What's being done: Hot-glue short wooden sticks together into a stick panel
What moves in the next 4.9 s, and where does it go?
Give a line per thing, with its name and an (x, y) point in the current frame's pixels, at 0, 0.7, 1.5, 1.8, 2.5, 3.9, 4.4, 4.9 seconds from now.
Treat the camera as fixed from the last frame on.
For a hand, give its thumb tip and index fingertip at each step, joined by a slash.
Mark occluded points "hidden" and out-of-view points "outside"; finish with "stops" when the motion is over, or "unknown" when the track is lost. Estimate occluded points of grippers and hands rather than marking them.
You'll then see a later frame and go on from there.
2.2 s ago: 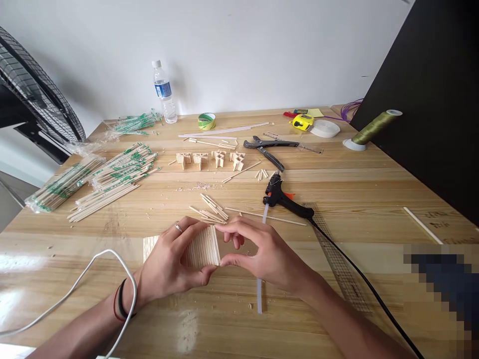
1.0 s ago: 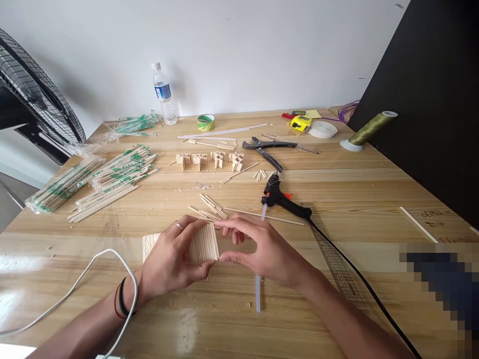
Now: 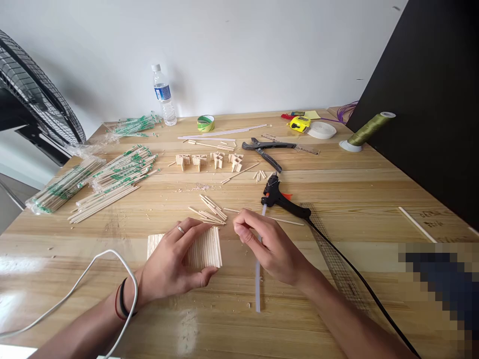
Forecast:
left hand: (214, 265)/(217, 224) (215, 267)/(217, 226) (218, 277)/(221, 231) (217, 276)/(218, 230) (213, 265)/(217, 228) (215, 272)/(221, 234) stops
right hand: (236, 224)/(245, 241) (229, 229)/(232, 236) (218, 239)/(219, 243) (236, 220)/(239, 229) (235, 226)/(243, 227) (231, 223)/(236, 230) (232, 218)/(244, 228) (232, 219)/(234, 231)

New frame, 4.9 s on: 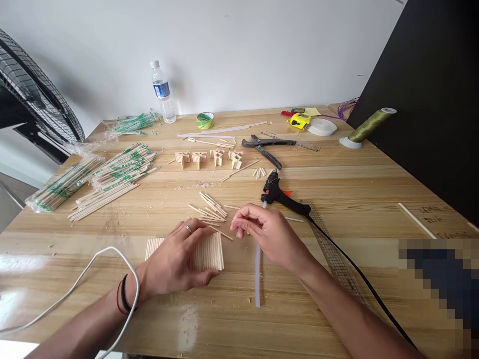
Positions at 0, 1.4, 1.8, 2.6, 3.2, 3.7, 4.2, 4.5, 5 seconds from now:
left hand: (214, 269)/(220, 234) (213, 269)/(219, 235) (215, 278)/(214, 248) (211, 268)/(218, 245) stops
right hand: (231, 217)/(234, 229) (241, 211)/(235, 213) (236, 220)/(235, 225) (229, 270)/(218, 246) (229, 266)/(218, 247) stops

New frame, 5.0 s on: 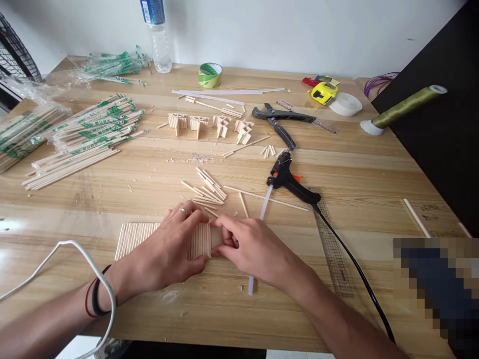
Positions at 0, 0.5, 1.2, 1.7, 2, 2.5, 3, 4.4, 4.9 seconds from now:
left hand: (202, 251)/(214, 228) (203, 253)/(215, 225) (201, 259)/(208, 226) (200, 251)/(209, 217) (202, 252)/(210, 217) (200, 252)/(207, 215) (202, 251)/(208, 214) (202, 253)/(210, 211) (202, 251)/(206, 212)
right hand: (217, 247)/(209, 229) (217, 247)/(208, 228) (224, 219)/(216, 225) (224, 219)/(220, 226) (225, 223)/(213, 216) (212, 260)/(203, 216) (211, 254)/(205, 215) stops

